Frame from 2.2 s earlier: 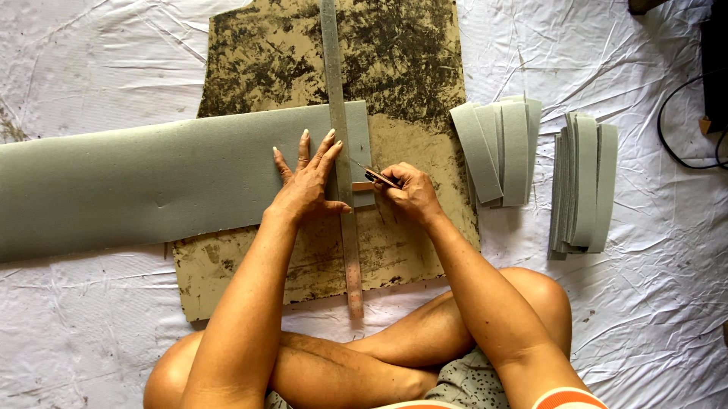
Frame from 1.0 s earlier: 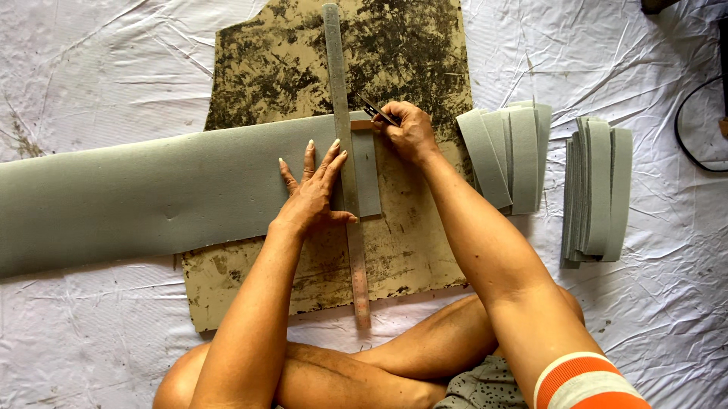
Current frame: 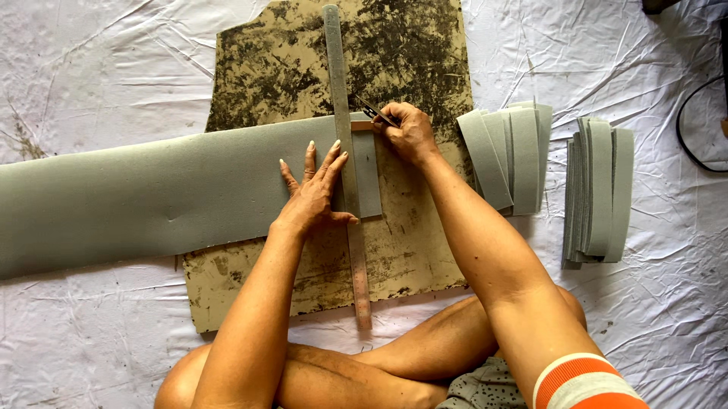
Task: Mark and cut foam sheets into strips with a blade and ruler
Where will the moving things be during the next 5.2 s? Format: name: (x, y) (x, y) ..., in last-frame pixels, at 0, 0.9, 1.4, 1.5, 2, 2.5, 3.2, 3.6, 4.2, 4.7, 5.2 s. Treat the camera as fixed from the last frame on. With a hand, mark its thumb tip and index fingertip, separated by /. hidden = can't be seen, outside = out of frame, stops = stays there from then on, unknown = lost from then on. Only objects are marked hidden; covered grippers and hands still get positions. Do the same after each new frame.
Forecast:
long metal ruler: (347, 168) (343, 177) (344, 174) (344, 174) (348, 189) (323, 184) (322, 175) stops
utility knife: (380, 114) (353, 132) (361, 222) (366, 264) (377, 190) (533, 155) (384, 111) (353, 108) (355, 113) (357, 115) (368, 194)
small tan measuring piece: (363, 126) (381, 115) (381, 115) (381, 115) (381, 115) (381, 115) (359, 118) (338, 127) (337, 126) (336, 127) (350, 206)
grey foam strip: hidden hidden (366, 167) (366, 167) (364, 172) (523, 152) (506, 161) stops
left hand: (354, 225)/(345, 154) (345, 199)/(346, 157) (335, 187)/(348, 156) (353, 218)/(344, 156) (351, 227)/(343, 163) (332, 232)/(322, 164) (331, 231)/(323, 160) (330, 232)/(321, 161) (330, 232)/(322, 160) (329, 231)/(323, 160) (325, 226)/(323, 161)
right hand: (376, 124)/(376, 118) (355, 151)/(359, 115) (364, 244)/(362, 203) (377, 296)/(371, 254) (367, 197)/(381, 187) (509, 169)/(532, 160) (371, 119)/(375, 112) (352, 125)/(353, 119) (351, 123)/(349, 119) (351, 128)/(350, 123) (365, 206)/(365, 202)

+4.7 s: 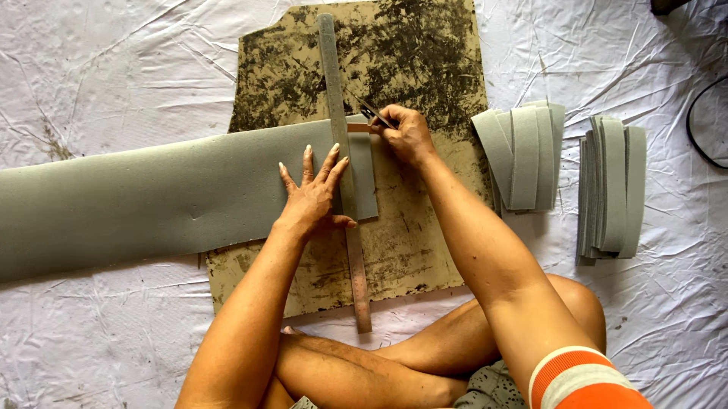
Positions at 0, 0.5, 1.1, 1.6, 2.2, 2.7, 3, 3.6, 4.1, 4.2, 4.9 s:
utility knife: (379, 116) (389, 194) (385, 195) (385, 195) (384, 195) (388, 124) (378, 118) (375, 118) (375, 117) (378, 117) (345, 140)
small tan measuring piece: (359, 127) (373, 203) (369, 204) (368, 205) (369, 204) (370, 135) (363, 132) (361, 131) (362, 130) (363, 129) (383, 117)
right hand: (372, 128)/(371, 123) (386, 204)/(386, 200) (386, 205)/(385, 200) (389, 207)/(383, 200) (387, 205)/(382, 200) (383, 136)/(384, 135) (374, 128)/(375, 125) (372, 129)/(371, 126) (374, 129)/(372, 126) (381, 127)/(376, 123) (352, 152)/(354, 118)

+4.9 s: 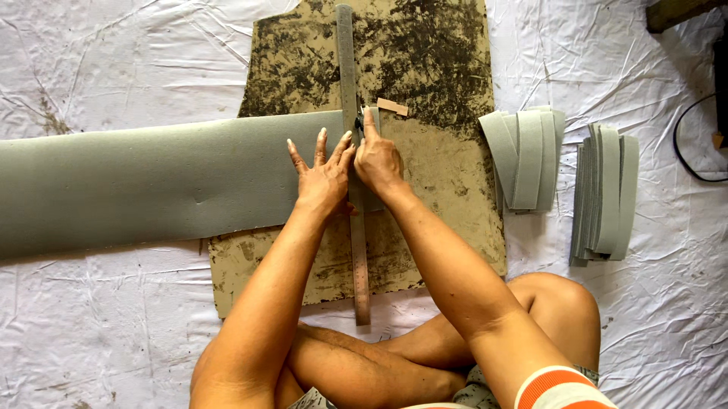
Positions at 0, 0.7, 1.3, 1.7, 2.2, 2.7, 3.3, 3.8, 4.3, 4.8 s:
utility knife: (362, 128) (405, 253) (377, 174) (427, 240) (427, 240) (427, 240) hidden hidden hidden hidden
grey foam strip: hidden (375, 160) (359, 152) (523, 150) hidden hidden hidden hidden hidden hidden
bunch of grey foam strips: (524, 158) (524, 158) (524, 158) (524, 158) (525, 164) (553, 181) (434, 263) (436, 263) (435, 259) (451, 293)
right hand: (365, 142)/(368, 108) (411, 275)/(407, 276) (374, 201)/(373, 189) (514, 176)/(528, 166) (545, 167)/(564, 180) (586, 178)/(559, 191) (453, 268)/(460, 253) (444, 290)/(460, 276) (460, 284)/(462, 280) (478, 294)/(469, 289)

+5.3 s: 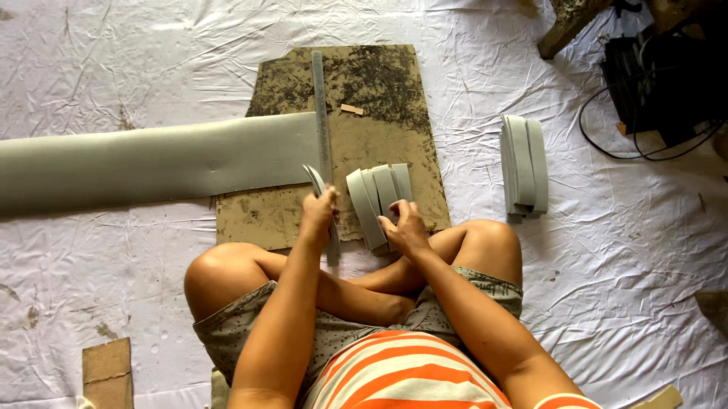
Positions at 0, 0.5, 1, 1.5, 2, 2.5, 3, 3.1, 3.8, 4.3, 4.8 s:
bunch of grey foam strips: (379, 202) (378, 206) (377, 203) (362, 204) (353, 204) (346, 220) (354, 221) (354, 221) (358, 212) (353, 223) (351, 220)
left hand: (335, 192)/(332, 195) (363, 208)/(354, 205) (360, 203)/(355, 203) (343, 177)/(350, 187) (365, 186)/(361, 186) (368, 206)/(348, 205) (378, 212)/(368, 215) (376, 211)/(368, 216) (376, 192)/(367, 192) (367, 216)/(362, 212) (373, 210)/(364, 206)
right hand: (379, 217)/(392, 208) (395, 211)/(404, 206) (372, 204)/(379, 198) (377, 196)/(380, 195) (359, 205)/(360, 201) (381, 217)/(392, 207) (378, 215)/(384, 207) (378, 212)/(382, 206) (370, 208)/(367, 204) (386, 213)/(398, 207) (380, 219)/(385, 208)

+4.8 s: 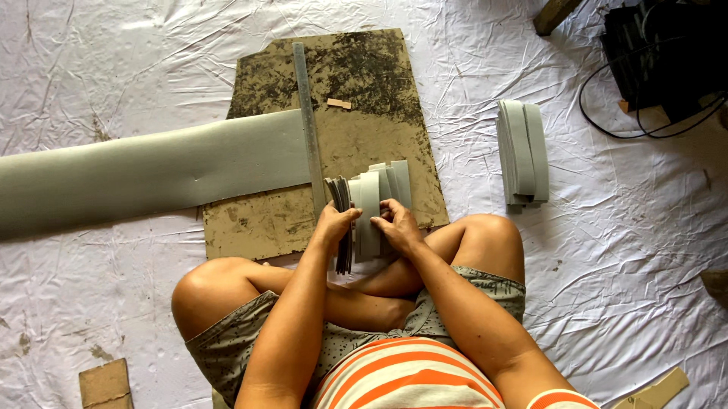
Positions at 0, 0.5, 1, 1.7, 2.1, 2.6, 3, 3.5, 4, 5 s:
bunch of grey foam strips: (342, 223) (345, 218) (350, 215) (332, 211) (342, 228) (347, 227) (355, 217) (347, 228) (346, 229) (348, 214)
left hand: (363, 212)/(354, 207) (368, 208)/(361, 200) (365, 195)/(356, 198) (351, 186)/(336, 193) (365, 209)/(353, 220) (369, 214)/(359, 214) (369, 198)/(360, 202) (369, 213)/(354, 209) (368, 215)/(354, 210) (363, 191)/(355, 194)
right hand: (372, 220)/(377, 207) (375, 213)/(373, 204) (369, 211)/(366, 206) (375, 216)/(398, 198) (383, 207)/(393, 202) (377, 212)/(387, 209) (370, 210)/(368, 210) (386, 212)/(399, 206) (407, 190)/(411, 185) (388, 205)/(389, 202)

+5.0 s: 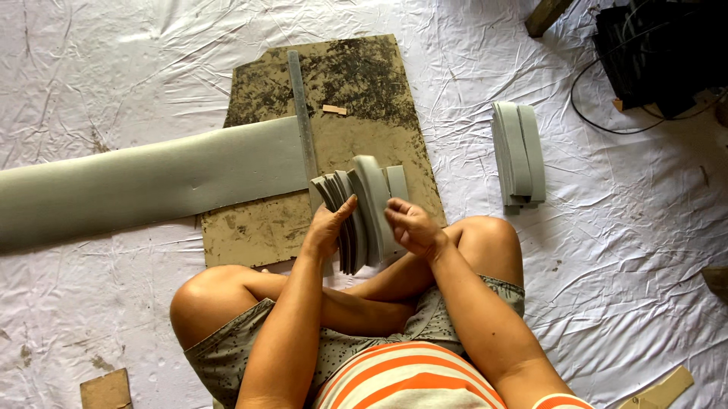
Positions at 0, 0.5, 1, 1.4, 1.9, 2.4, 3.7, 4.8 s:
bunch of grey foam strips: (345, 219) (347, 216) (346, 216) (347, 212) (378, 197) (485, 143) (494, 152) (494, 152)
left hand: (359, 196)/(352, 199) (367, 201)/(355, 198) (362, 197)/(354, 197) (367, 192)/(363, 210) (409, 176)/(364, 191) (506, 130)/(473, 121) (495, 157)/(470, 144) (368, 224)/(359, 215)
right hand: (385, 210)/(386, 207) (375, 216)/(374, 212) (345, 239)/(361, 190) (349, 245)/(360, 190) (392, 236)/(383, 205) (550, 162)/(558, 151) (546, 157)/(559, 155) (396, 215)/(409, 208)

